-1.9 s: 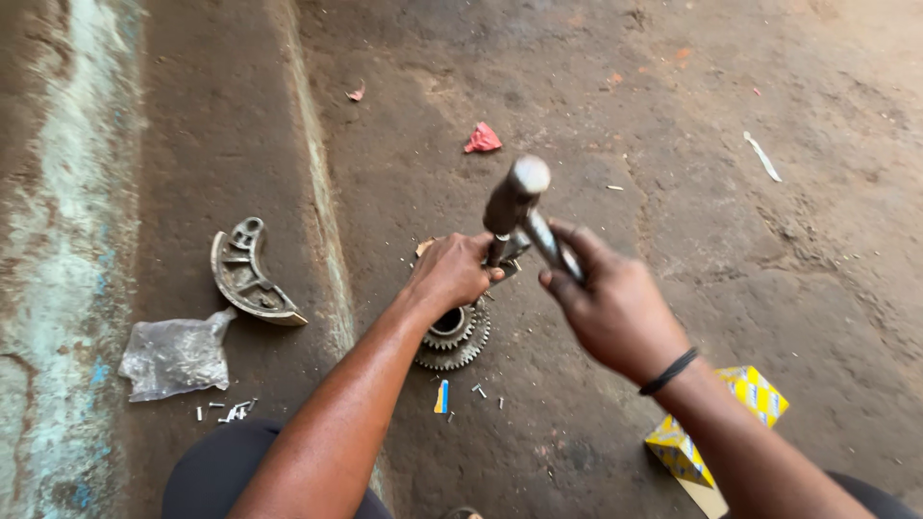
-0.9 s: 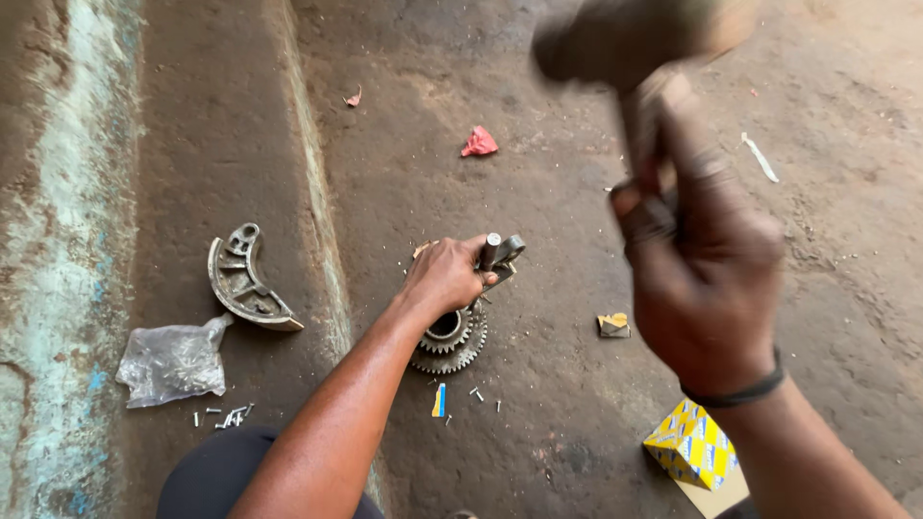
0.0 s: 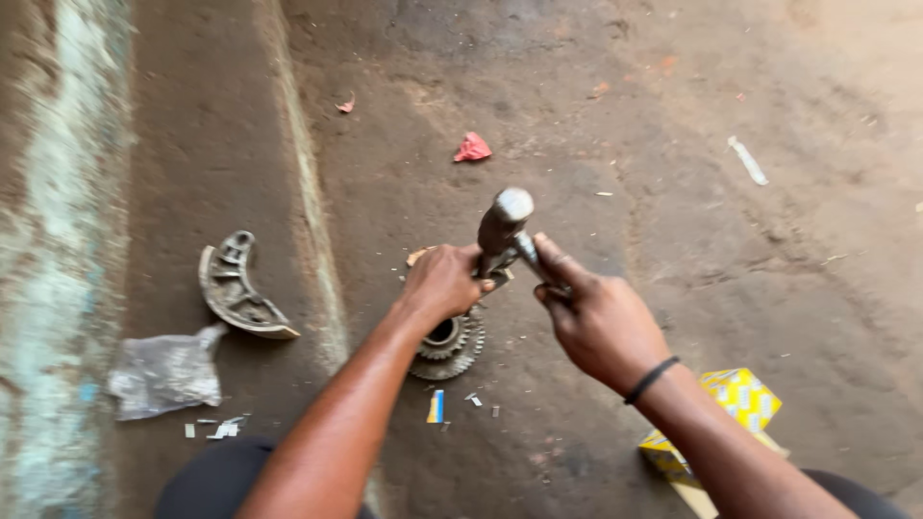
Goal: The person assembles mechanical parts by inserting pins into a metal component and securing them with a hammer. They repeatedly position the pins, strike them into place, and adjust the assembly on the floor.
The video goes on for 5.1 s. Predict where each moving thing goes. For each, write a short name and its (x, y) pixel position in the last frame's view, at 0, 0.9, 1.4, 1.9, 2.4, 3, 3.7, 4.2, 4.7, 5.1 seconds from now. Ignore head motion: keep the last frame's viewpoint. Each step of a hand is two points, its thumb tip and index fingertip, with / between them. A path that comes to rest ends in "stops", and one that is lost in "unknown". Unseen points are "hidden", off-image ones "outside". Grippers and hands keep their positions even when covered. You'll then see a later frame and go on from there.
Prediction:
steel hammer with metal handle: (531, 257) (580, 343) (576, 381) stops
cylindrical steel punch: (486, 264) (479, 253) (440, 259) (417, 273) (436, 284) (438, 274) (442, 245) (416, 237) (437, 241) (460, 255)
curved brake shoe with tan lining: (486, 281) (477, 277) (454, 299) (444, 311) (461, 321) (459, 311) (463, 286) (457, 283) (464, 284) (472, 283)
small silver rivet: (495, 411) (495, 411) (498, 360) (501, 311) (501, 279) hidden hidden hidden hidden hidden
left hand: (493, 286)/(483, 267) (481, 276)/(466, 249) (456, 264)/(449, 265) (435, 265)/(440, 264) (452, 278)/(461, 277) (458, 274)/(450, 280) (464, 242)/(452, 237) (425, 232)/(428, 224) (454, 235)/(447, 230) (480, 260)/(468, 243)
right hand: (534, 286)/(532, 226) (581, 362)/(588, 350) (491, 400)/(496, 398) (505, 294)/(501, 298) (500, 273)/(499, 269) (496, 275)/(489, 273) (486, 286)/(477, 286) stops

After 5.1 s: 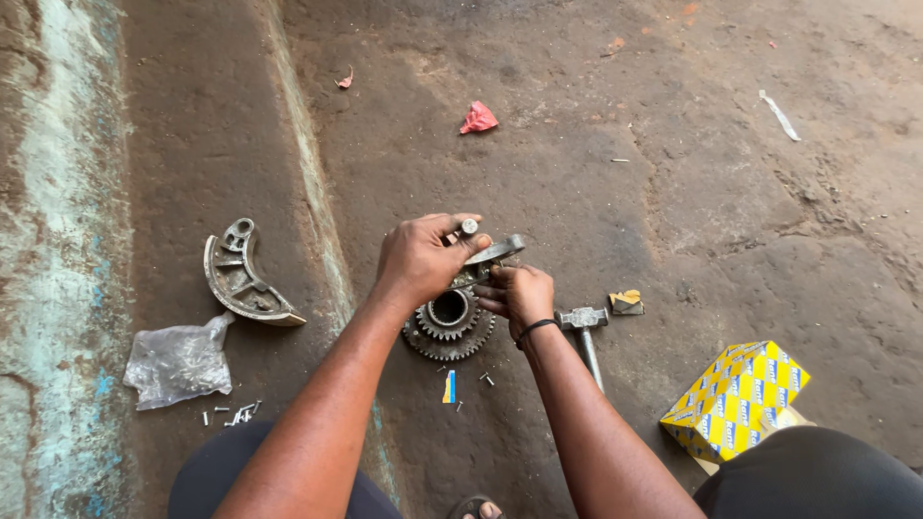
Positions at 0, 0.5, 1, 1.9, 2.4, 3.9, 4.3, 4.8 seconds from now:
steel hammer with metal handle: (591, 358) (591, 358) (591, 358) (591, 358) (591, 358) (546, 213) (591, 151) (585, 206)
cylindrical steel punch: (464, 234) (477, 217) (478, 226) (479, 239) (487, 238) stops
curved brake shoe with tan lining: (479, 262) (487, 253) (492, 262) (476, 273) stops
left hand: (485, 239)/(472, 221) (496, 217)/(482, 216) (492, 243)/(468, 222) (487, 269)/(484, 249) (488, 269)/(489, 259) (492, 266)/(492, 254) stops
right hand: (493, 261)/(491, 262) (493, 262)/(494, 259) (494, 265)/(491, 256) (496, 262)/(490, 252) (496, 261)/(491, 252) (540, 234)/(550, 187) (587, 204)/(598, 117) (570, 219)/(576, 154)

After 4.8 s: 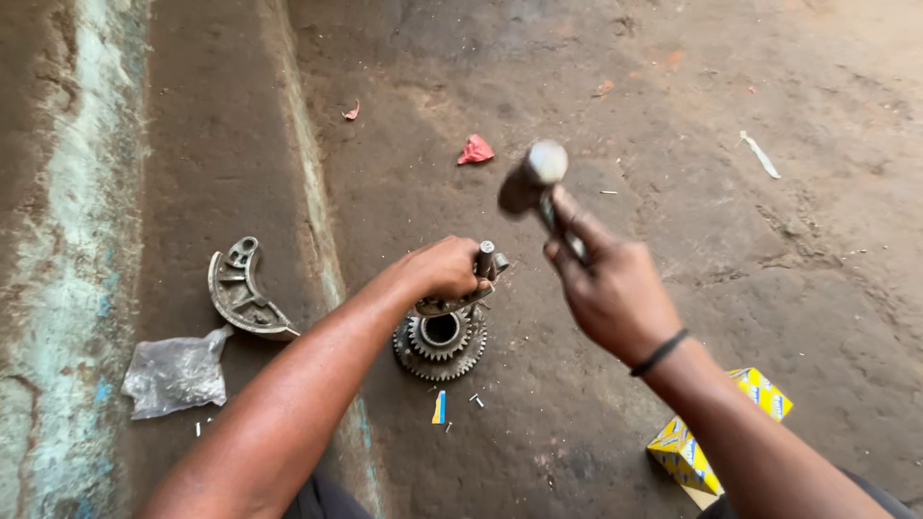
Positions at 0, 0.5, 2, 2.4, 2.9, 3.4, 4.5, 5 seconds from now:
steel hammer with metal handle: (560, 228) (528, 265) (530, 287) (603, 190) (581, 304) (545, 396) stops
cylindrical steel punch: (485, 261) (484, 262) (486, 266) (486, 259) (477, 248) (436, 266) (437, 325) hidden
curved brake shoe with tan lining: (461, 297) (461, 301) (460, 300) (464, 297) (471, 293) (452, 308) (467, 324) (472, 327)
left hand: (488, 288)/(485, 277) (483, 288)/(478, 277) (486, 287)/(482, 272) (486, 286)/(482, 272) (486, 273)/(475, 265) (441, 284)/(432, 280) (433, 284)/(459, 280) (443, 290)/(481, 296)
right hand: (549, 240)/(554, 182) (525, 282)/(524, 224) (518, 282)/(511, 228) (577, 232)/(585, 182) (580, 310)/(583, 287) (520, 348)/(519, 351) (496, 273)/(486, 280) (509, 280)/(508, 284)

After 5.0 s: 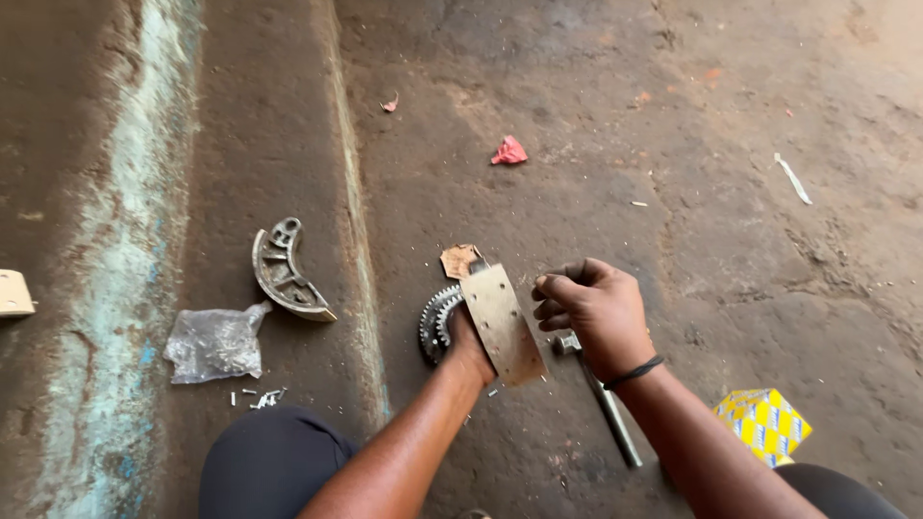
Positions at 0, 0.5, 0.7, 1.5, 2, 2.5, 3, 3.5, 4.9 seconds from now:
cylindrical steel punch: hidden hidden hidden (426, 281) (419, 281) (435, 275) (452, 269) (463, 245) (493, 243)
curved brake shoe with tan lining: (502, 324) (488, 306) (473, 298) (471, 290) (464, 285) (469, 277) (498, 254) (500, 270) (526, 270)
small silver rivet: hidden (521, 304) (501, 321) hidden hidden hidden hidden hidden hidden
left hand: (476, 286)/(514, 294) (464, 270)/(497, 266) (452, 259)/(471, 257) (433, 279)/(464, 269) (437, 267)/(458, 254) (439, 266)/(466, 254) (445, 242)/(460, 241) (473, 246)/(481, 251) (503, 247)/(509, 257)
right hand: (551, 281)/(549, 285) (538, 314)/(525, 301) (517, 327)/(506, 315) (497, 329)/(498, 327) (488, 327)/(498, 326) (483, 322)/(484, 314) (524, 285)/(523, 273) (502, 298)/(497, 293) (503, 294)/(499, 288)

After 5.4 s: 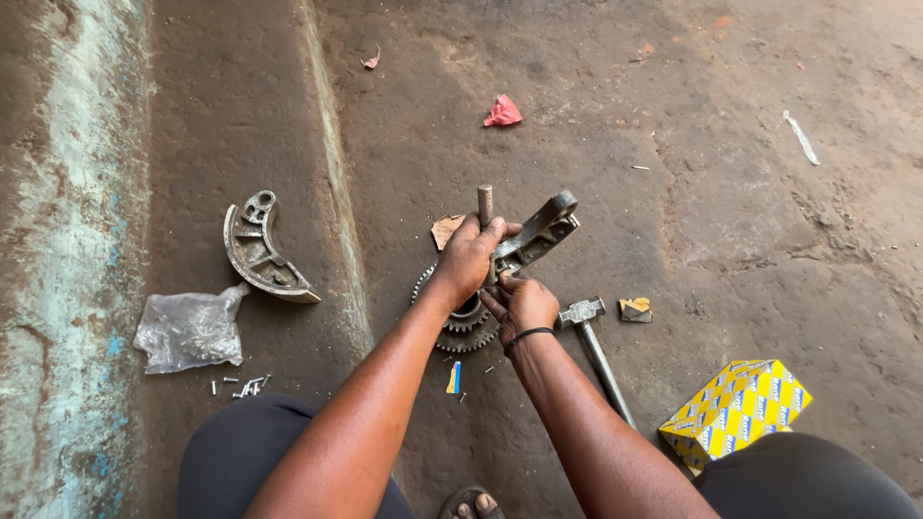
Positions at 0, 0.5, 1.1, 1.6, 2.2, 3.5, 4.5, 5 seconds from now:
steel hammer with metal handle: (597, 355) (597, 355) (597, 355) (597, 355) (597, 355) (603, 359) (778, 309) (712, 325)
cylindrical steel punch: (486, 216) (488, 217) (485, 218) (502, 220) (502, 232) (514, 234) (523, 239) (506, 228)
curved brake shoe with tan lining: (525, 244) (524, 246) (525, 245) (530, 243) (535, 239) (538, 250) (545, 247) (531, 247)
left hand: (497, 223)/(513, 230) (499, 222)/(508, 231) (496, 222)/(510, 232) (517, 228)/(517, 227) (533, 245)/(515, 234) (530, 249)/(527, 224) (534, 263)/(529, 238) (523, 243)/(518, 226)
right hand: (508, 267)/(503, 263) (500, 272)/(497, 265) (504, 271)/(508, 260) (524, 247)/(518, 245) (527, 252)/(520, 246) (580, 333)/(595, 334) (622, 257)/(652, 173) (585, 260)/(596, 202)

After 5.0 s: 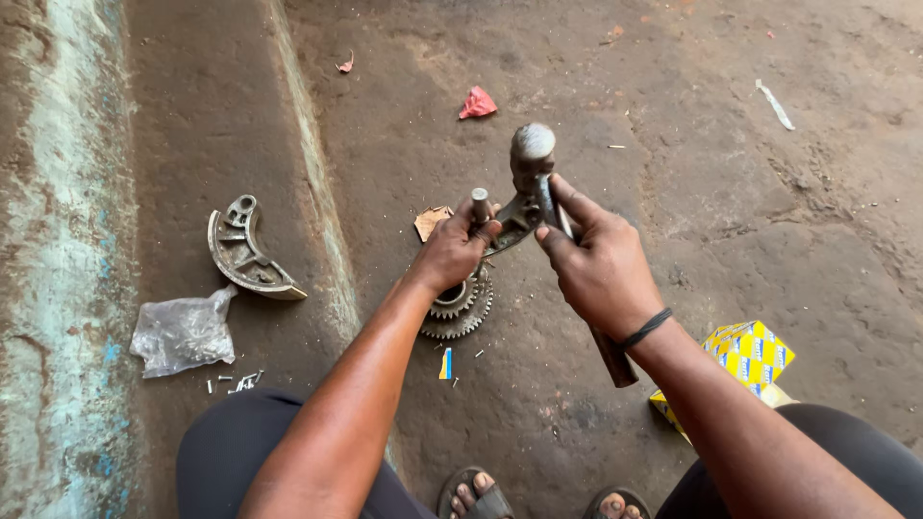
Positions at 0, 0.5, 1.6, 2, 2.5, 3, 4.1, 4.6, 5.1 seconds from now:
steel hammer with metal handle: (555, 223) (548, 222) (544, 230) (578, 162) (630, 91) (566, 152) (573, 317) (548, 348) (548, 348)
cylindrical steel punch: (480, 212) (482, 216) (491, 221) (494, 219) (491, 220) (492, 220) (410, 199) hidden hidden
curved brake shoe with tan lining: (506, 228) (507, 228) (506, 236) (516, 230) (517, 228) (515, 232) (453, 195) (418, 205) (421, 208)
left hand: (498, 225)/(492, 209) (501, 228)/(497, 205) (505, 233)/(501, 213) (506, 234)/(497, 222) (504, 235)/(499, 219) (508, 234)/(504, 218) (447, 199)/(435, 203) (386, 186)/(411, 175) (399, 182)/(431, 182)
right hand: (547, 231)/(555, 175) (538, 232)/(545, 176) (522, 236)/(528, 179) (553, 204)/(560, 140) (602, 160)/(641, 69) (549, 194)/(569, 112) (569, 336)/(574, 310) (491, 234)/(492, 226) (456, 248)/(449, 244)

